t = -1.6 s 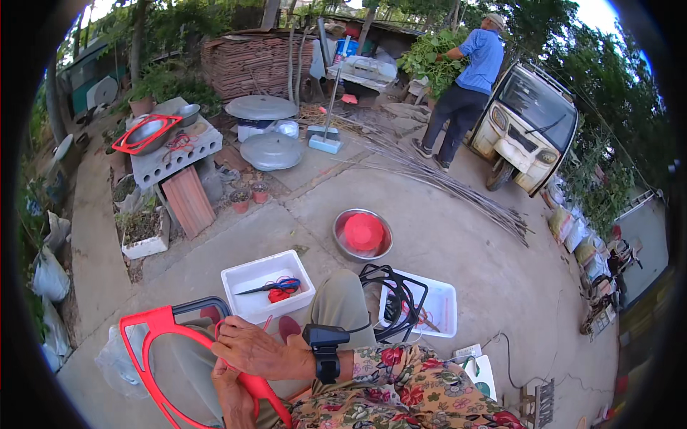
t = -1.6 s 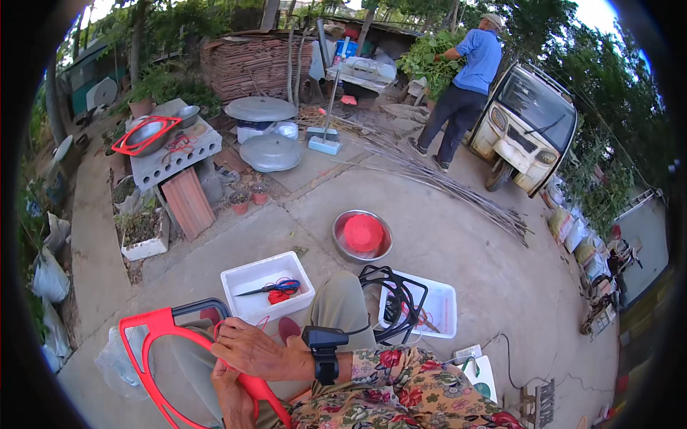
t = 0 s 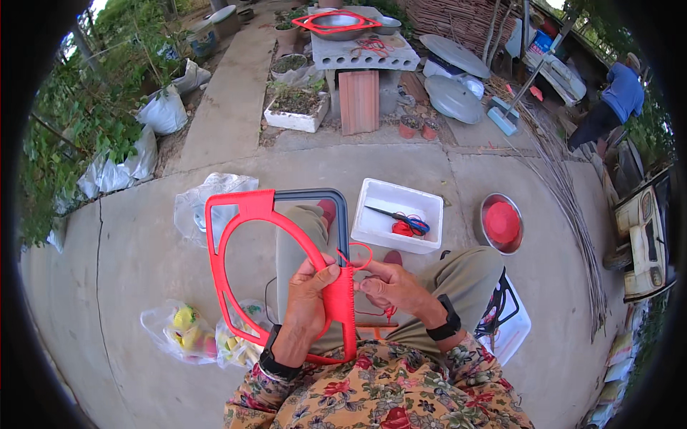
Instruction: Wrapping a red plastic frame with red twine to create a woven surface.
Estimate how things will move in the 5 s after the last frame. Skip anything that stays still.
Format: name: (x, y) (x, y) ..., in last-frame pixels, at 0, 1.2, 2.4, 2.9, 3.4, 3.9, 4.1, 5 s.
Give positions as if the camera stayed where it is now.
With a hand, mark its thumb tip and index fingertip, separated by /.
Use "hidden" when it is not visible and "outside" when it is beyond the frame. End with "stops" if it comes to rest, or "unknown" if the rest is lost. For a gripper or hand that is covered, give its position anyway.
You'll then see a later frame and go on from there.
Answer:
red and dark grey plastic frame: (294, 236) (295, 219) (297, 219) (296, 220) (309, 234) (309, 232) (302, 237) (310, 234)
small bundle of red twine: (386, 309) (405, 305) (431, 302) (454, 299) (421, 300) (400, 308) (401, 315) (403, 317)
left hand: (333, 266)/(330, 261) (349, 263)/(363, 251) (351, 264)/(357, 255) (351, 265)/(356, 261) (350, 266)/(355, 267) (348, 272)/(355, 270) (347, 281)/(352, 277) (359, 279)/(344, 274)
right hand: (365, 284)/(353, 273) (395, 277)/(396, 292) (434, 272)/(431, 281) (458, 263)/(458, 275) (401, 268)/(394, 252) (388, 268)/(386, 282) (386, 278)/(386, 291) (394, 282)/(395, 294)

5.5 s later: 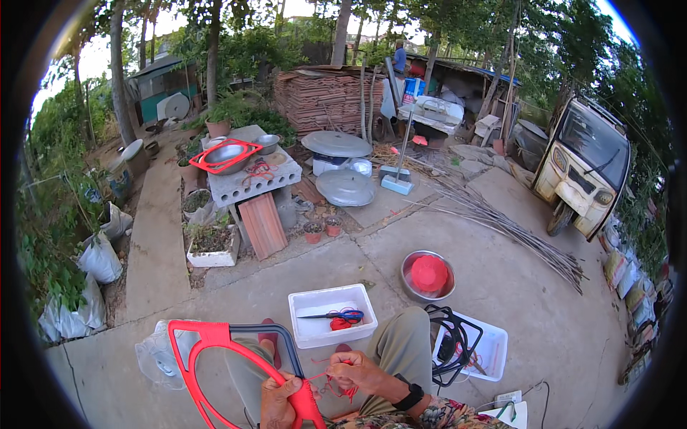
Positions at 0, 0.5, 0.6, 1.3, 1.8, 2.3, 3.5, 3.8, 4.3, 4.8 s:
red and dark grey plastic frame: (251, 357) (250, 354) (247, 354) (240, 358) (237, 361) (237, 360) (250, 355) (256, 360) (251, 350) (251, 353)
small bundle of red twine: (349, 389) (356, 394) (366, 404) (389, 406) (364, 411) (380, 373) (491, 310) (491, 314) (379, 292) (273, 367)
left hand: (296, 379)/(290, 382) (292, 372)/(290, 376) (287, 371)/(285, 374) (270, 369)/(270, 370) (265, 370)/(266, 370) (266, 372)/(267, 370) (282, 369)/(279, 370) (284, 373)/(282, 374) (285, 366)/(287, 364) (282, 370)/(281, 360)
right hand: (328, 368)/(336, 375) (335, 365)/(337, 372) (346, 375)/(343, 380) (383, 397)/(375, 399) (363, 415)/(356, 407) (387, 374)/(380, 374) (498, 310)/(498, 310) (494, 314)/(495, 314) (390, 295)/(383, 291) (283, 361)/(280, 358)

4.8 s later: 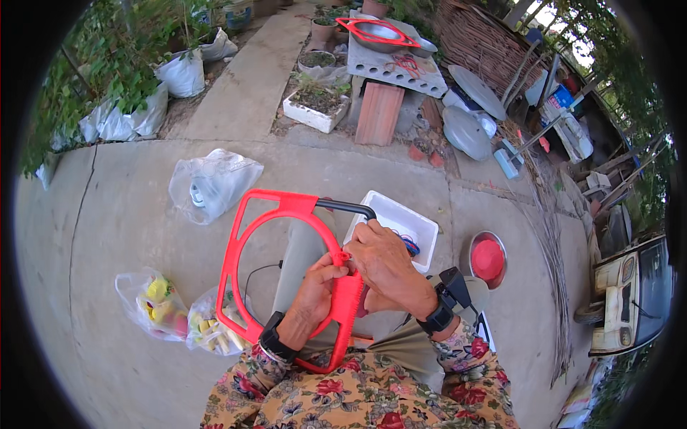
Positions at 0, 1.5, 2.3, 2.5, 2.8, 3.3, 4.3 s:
red and dark grey plastic frame: (322, 228) (323, 232) (318, 234) (316, 233) (320, 237) (311, 238) (304, 231)
small bundle of red twine: (341, 257) (354, 243) (338, 244) (344, 243) (380, 252) (480, 290) (354, 266)
left hand: (345, 265)/(349, 253) (350, 265)/(351, 263) (341, 264)/(344, 261) (335, 260)/(337, 261) (341, 271)/(345, 262) (336, 272)/(336, 263) (338, 267)/(339, 258)
right hand: (356, 258)/(355, 253) (373, 265)/(368, 253) (350, 259)/(337, 255) (358, 256)/(349, 252) (387, 267)/(384, 254) (495, 290)/(480, 294) (363, 271)/(356, 272)

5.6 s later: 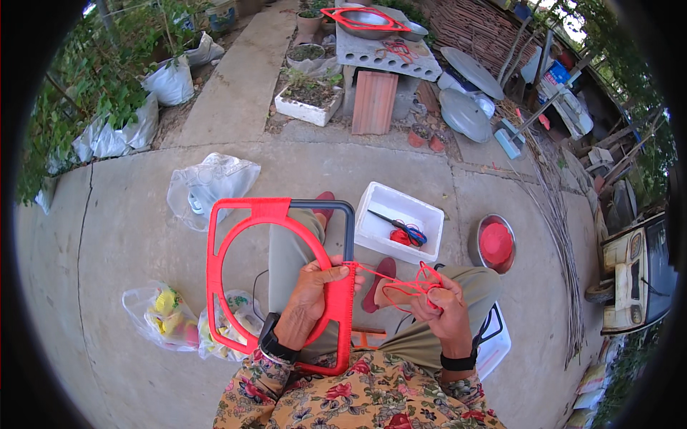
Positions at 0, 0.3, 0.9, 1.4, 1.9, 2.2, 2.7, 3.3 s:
small bundle of red twine: (426, 286) (427, 290) (405, 312) (417, 317) (413, 259) (377, 266) (371, 264) (367, 271)
left hand: (346, 268)/(344, 258) (345, 269)/(343, 259) (341, 263)/(345, 261) (339, 265)/(351, 268) (345, 275)/(351, 270) (347, 276)/(349, 272) (347, 275)/(349, 269) (341, 269)/(342, 267)
right hand: (431, 292)/(418, 287) (435, 296)/(414, 290) (409, 324)/(401, 323) (421, 326)/(416, 328) (409, 264)/(409, 254) (371, 275)/(366, 264) (361, 273)/(359, 266) (368, 274)/(361, 264)

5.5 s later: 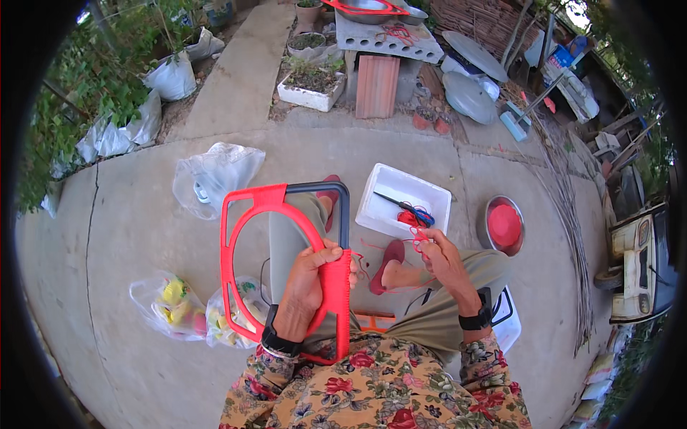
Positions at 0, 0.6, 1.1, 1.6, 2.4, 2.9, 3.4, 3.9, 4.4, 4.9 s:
red and dark grey plastic frame: (303, 222) (303, 215) (305, 215) (312, 214) (295, 222) (304, 216) (296, 216) (275, 225) stops
small bundle of red twine: (420, 238) (352, 223) (362, 239) (380, 270) (336, 250) (339, 256) (364, 261) (431, 296) (433, 263) (353, 275)
left hand: (338, 250)/(336, 248) (348, 273)/(349, 264) (350, 273)/(355, 253) (364, 281)/(372, 253) (342, 270)/(336, 259) (353, 271)/(352, 257) (345, 263)/(342, 251) (323, 255)/(319, 242) (317, 260)/(314, 249) (317, 263)/(315, 252)
right hand: (426, 243)/(419, 239) (371, 231)/(355, 223) (382, 246)/(365, 220) (368, 259)/(343, 218) (363, 291)/(352, 297) (353, 269)/(344, 241) (366, 268)/(370, 266) (438, 279)/(435, 284) (441, 249)/(435, 256) (347, 278)/(333, 272)

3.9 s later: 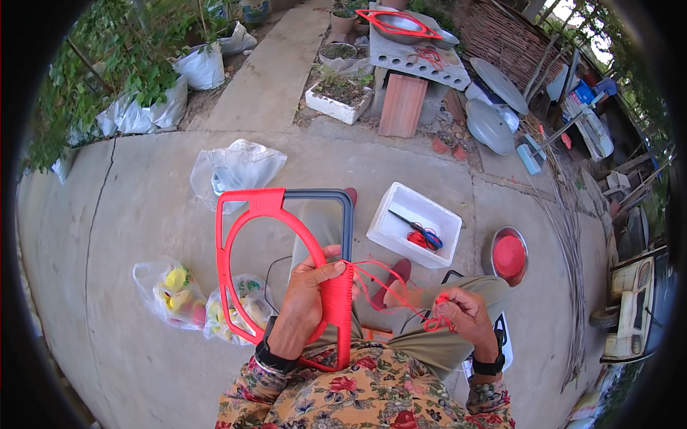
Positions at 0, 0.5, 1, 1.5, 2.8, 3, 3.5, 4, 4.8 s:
red and dark grey plastic frame: (299, 228) (298, 233) (302, 229) (308, 232) (314, 229) (314, 227) (319, 226) (325, 224) (326, 221)
small bundle of red twine: (438, 315) (442, 284) (367, 287) (457, 303) (460, 292) (461, 286) (440, 232) (345, 239) (361, 215)
left hand: (343, 264)/(339, 250) (337, 267)/(334, 257) (336, 271)/(334, 260) (339, 261)/(337, 254) (353, 253)/(350, 259) (357, 252)/(351, 256) (357, 251)/(354, 252) (350, 241)/(358, 238) (355, 236)/(356, 243)
right hand: (446, 300)/(442, 304) (451, 272)/(444, 278) (361, 289)/(348, 281) (454, 300)/(461, 318) (460, 280)/(467, 297) (457, 273)/(462, 290) (437, 238)/(440, 238) (360, 238)/(358, 236) (380, 241)/(381, 233)

